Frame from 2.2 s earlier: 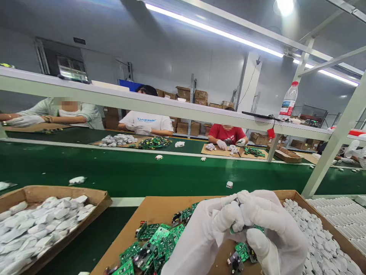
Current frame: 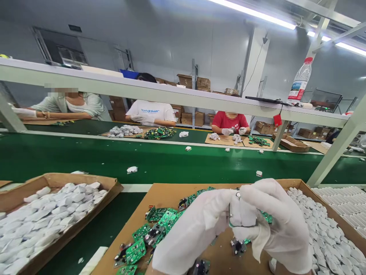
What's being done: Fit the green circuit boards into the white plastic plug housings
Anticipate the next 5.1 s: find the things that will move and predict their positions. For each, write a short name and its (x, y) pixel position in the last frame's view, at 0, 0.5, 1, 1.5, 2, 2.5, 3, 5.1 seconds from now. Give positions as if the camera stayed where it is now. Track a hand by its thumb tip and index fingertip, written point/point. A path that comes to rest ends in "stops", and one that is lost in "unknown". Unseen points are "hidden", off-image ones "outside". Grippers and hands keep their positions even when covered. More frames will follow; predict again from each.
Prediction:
green circuit board: (233, 222) (245, 212) (245, 211) (247, 215) (240, 219) (249, 221) (251, 221) (241, 201)
white plastic plug housing: (243, 212) (254, 201) (252, 206) (256, 204) (247, 203) (257, 211) (258, 209) (250, 198)
left hand: (241, 200)/(233, 223) (248, 190)/(245, 220) (239, 194)/(244, 207) (245, 196)/(251, 220) (237, 190)/(235, 216) (247, 199)/(254, 206) (250, 198)/(253, 218) (243, 182)/(247, 202)

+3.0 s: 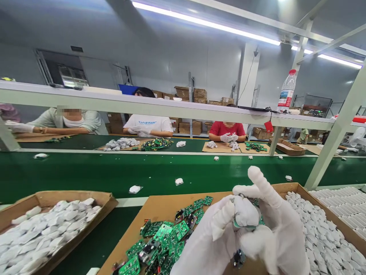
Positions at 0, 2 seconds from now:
green circuit board: (239, 225) (230, 206)
white plastic plug housing: (246, 212) (239, 203)
left hand: (237, 201)/(241, 221) (231, 188)/(236, 207)
right hand: (241, 217)/(252, 173) (236, 212)/(241, 176)

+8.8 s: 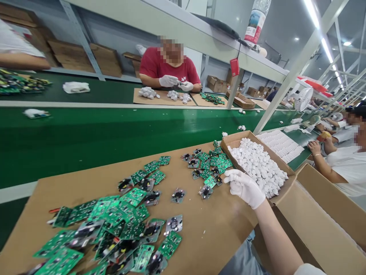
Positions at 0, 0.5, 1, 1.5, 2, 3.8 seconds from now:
green circuit board: (218, 180) (218, 180) (204, 194) (204, 160) (192, 161) (181, 159)
right hand: (233, 177)/(226, 175) (227, 191)/(219, 188) (203, 196)/(212, 200) (204, 155)/(206, 163) (196, 145)/(193, 153) (196, 154)/(198, 144)

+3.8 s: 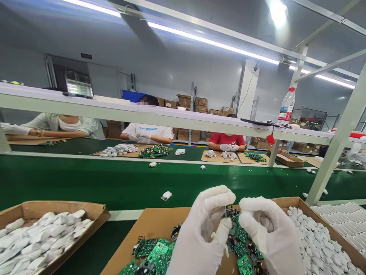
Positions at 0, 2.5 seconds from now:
green circuit board: (228, 216) (234, 223)
left hand: (235, 209)/(232, 201) (226, 218)/(233, 211)
right hand: (238, 214)/(241, 205) (239, 230)/(236, 213)

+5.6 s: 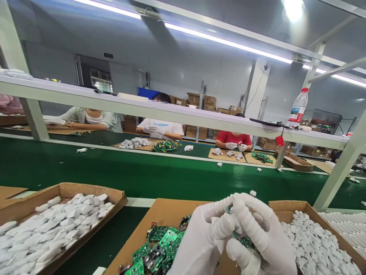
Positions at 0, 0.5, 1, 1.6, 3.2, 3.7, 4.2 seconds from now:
green circuit board: (232, 212) (241, 215) (252, 230) (243, 212) (234, 211) (237, 215) (241, 213)
white plastic plug housing: (237, 224) (247, 226) (245, 227) (235, 212) (233, 226) (238, 231) (242, 229)
left hand: (241, 214)/(251, 206) (251, 221)/(245, 238) (252, 219)/(250, 240) (236, 200)/(245, 194) (232, 207)/(237, 236) (232, 218)/(255, 214) (244, 211)/(249, 198)

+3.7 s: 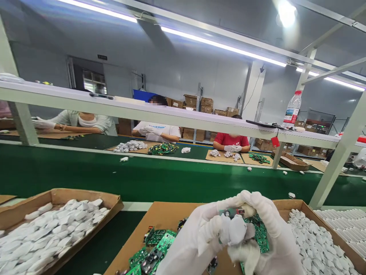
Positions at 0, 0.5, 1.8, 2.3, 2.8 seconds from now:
green circuit board: (233, 214) (237, 212) (234, 212) (245, 205) hidden
white plastic plug housing: (234, 229) (238, 228) (233, 231) (244, 212) (234, 204)
left hand: (228, 216)/(250, 213) (240, 210)/(245, 198) (236, 211)/(243, 203) (233, 201)/(247, 189) (230, 193)/(240, 186)

